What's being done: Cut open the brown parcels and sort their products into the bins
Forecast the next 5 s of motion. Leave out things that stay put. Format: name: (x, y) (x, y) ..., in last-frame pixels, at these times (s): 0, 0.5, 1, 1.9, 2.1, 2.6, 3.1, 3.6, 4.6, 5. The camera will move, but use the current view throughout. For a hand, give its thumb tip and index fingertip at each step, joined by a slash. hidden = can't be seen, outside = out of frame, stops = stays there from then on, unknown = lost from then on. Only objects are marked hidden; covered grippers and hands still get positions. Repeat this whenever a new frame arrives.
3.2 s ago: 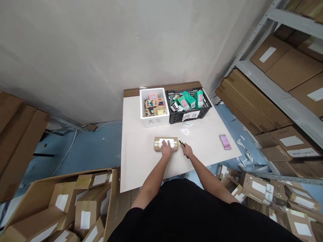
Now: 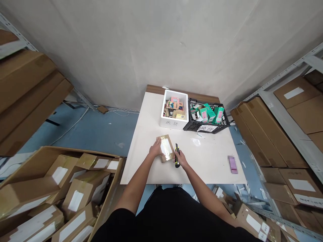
small brown cardboard parcel: (166, 148) (166, 150) (166, 150) (168, 148) (169, 148) (173, 148) stops
black and yellow utility knife: (177, 156) (165, 139) (169, 147) (176, 161) (183, 159) (191, 149) (193, 162) (190, 163) (183, 143) (184, 161)
left hand: (164, 157)/(162, 139) (169, 156)/(163, 141) (170, 156)/(163, 141) (167, 157)/(162, 141) (169, 156)/(163, 141) (173, 156)/(171, 147) (180, 157)/(178, 146) unknown
right hand: (175, 151)/(174, 152) (164, 142)/(165, 140) unknown

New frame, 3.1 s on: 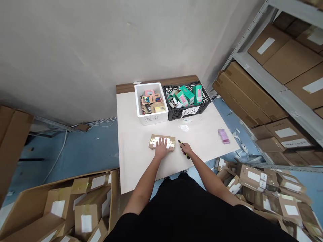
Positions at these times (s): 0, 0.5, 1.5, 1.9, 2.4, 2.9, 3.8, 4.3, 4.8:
small brown cardboard parcel: (162, 143) (162, 143) (162, 144) (163, 145) (167, 143) (167, 142) (169, 142) (167, 145) (166, 145)
black and yellow utility knife: (184, 149) (182, 151) (170, 135) (176, 152) (183, 141) (185, 144) (191, 143) stops
right hand: (179, 142)/(181, 147) (176, 144)/(179, 149) (165, 135)/(170, 134) (171, 148)/(175, 148) (180, 135)/(180, 139) (179, 139)/(183, 144) (192, 142)/(195, 137) (169, 144)/(170, 140) (173, 145)/(172, 137)

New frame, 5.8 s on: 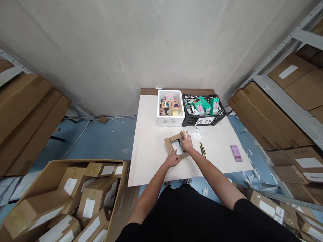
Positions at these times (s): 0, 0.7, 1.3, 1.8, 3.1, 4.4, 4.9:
left hand: (180, 159)/(180, 162) (177, 149)/(178, 154) (178, 166)/(177, 158) (176, 165)/(174, 163) stops
right hand: (183, 144)/(179, 137) (184, 141)/(183, 132) (184, 147)/(181, 142) (182, 142)/(180, 135) (178, 149)/(176, 145) (180, 158)/(175, 147) (183, 141)/(180, 137)

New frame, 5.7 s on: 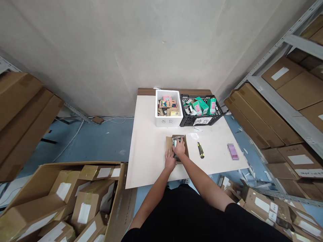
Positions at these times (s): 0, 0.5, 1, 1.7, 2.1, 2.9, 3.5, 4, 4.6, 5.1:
small brown cardboard parcel: (177, 148) (175, 146) (174, 147) (161, 143) (156, 146) stops
green product box: (176, 143) (175, 143) (174, 143) (185, 139) (181, 148) (183, 145) (181, 147) (183, 146) hidden hidden
pale green tumbler: hidden hidden hidden hidden hidden hidden (186, 144) (197, 131) (186, 133) (185, 130)
left hand: (176, 164)/(177, 161) (174, 160)/(174, 158) (173, 159)/(173, 158) (160, 158)/(160, 156) (154, 162)/(154, 159) (182, 144)/(183, 139) (185, 152)/(182, 143) (190, 151)/(182, 136) (189, 129)/(178, 114) (189, 128)/(177, 111)
right hand: (174, 147)/(176, 140) (176, 146)/(176, 139) (174, 144)/(175, 139) (188, 141)/(189, 134) (183, 147)/(183, 141) (185, 148)/(185, 144) (185, 147)/(187, 142) (198, 129)/(198, 123) (187, 141)/(186, 123) (180, 141)/(193, 123)

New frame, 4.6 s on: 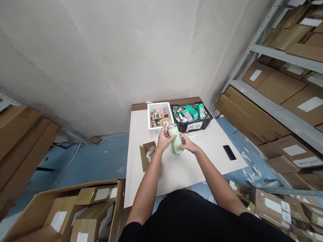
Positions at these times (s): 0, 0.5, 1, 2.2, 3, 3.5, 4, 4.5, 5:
green product box: hidden hidden (175, 143) (175, 143) (175, 143) (175, 143) (176, 143) (176, 146) (180, 149)
pale green tumbler: (175, 139) (174, 137) (185, 137) (224, 128) (214, 133) (194, 140) (186, 142) (187, 143) (185, 134)
left hand: (176, 136)/(166, 123) (176, 134)/(165, 120) (188, 131)/(175, 118) (229, 125)/(213, 114) (219, 131)/(205, 119) (198, 136)/(181, 124) (175, 142)/(170, 136) (174, 142)/(172, 137) (179, 150)/(181, 148)
right hand: (176, 147)/(175, 130) (170, 148)/(181, 129) (182, 144)/(190, 128) (233, 139)/(231, 136) (219, 148)/(218, 144) (194, 133)/(190, 125) (189, 134)/(188, 129) (190, 136)/(189, 132) (189, 129)/(189, 126)

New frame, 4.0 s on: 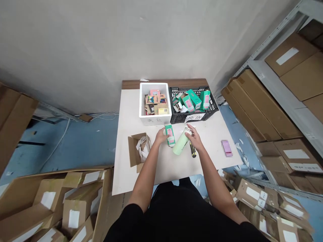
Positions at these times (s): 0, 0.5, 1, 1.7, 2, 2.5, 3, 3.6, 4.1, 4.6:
green product box: (170, 135) (171, 137) (174, 143) (176, 145) (176, 146) (176, 144) (178, 143) (197, 112) (200, 106) (202, 109)
pale green tumbler: (182, 141) (183, 143) (182, 131) (186, 137) (183, 142) (178, 142) (179, 141) (203, 107) hidden hidden
left hand: (169, 136)/(165, 128) (169, 134)/(167, 127) (173, 145)/(175, 143) (175, 151)/(177, 147) (174, 150)/(176, 148) (174, 150)/(175, 149) (178, 147)/(176, 142) (202, 114)/(198, 109) (198, 102)/(193, 92) (158, 138)/(155, 132)
right hand: (186, 133)/(186, 125) (188, 135)/(187, 130) (188, 127)/(189, 122) (190, 136)/(191, 131) (184, 140)/(185, 136) (178, 146)/(177, 141) (180, 147)/(181, 143) (206, 114)/(206, 109) (215, 101)/(217, 92) (183, 128)/(180, 119)

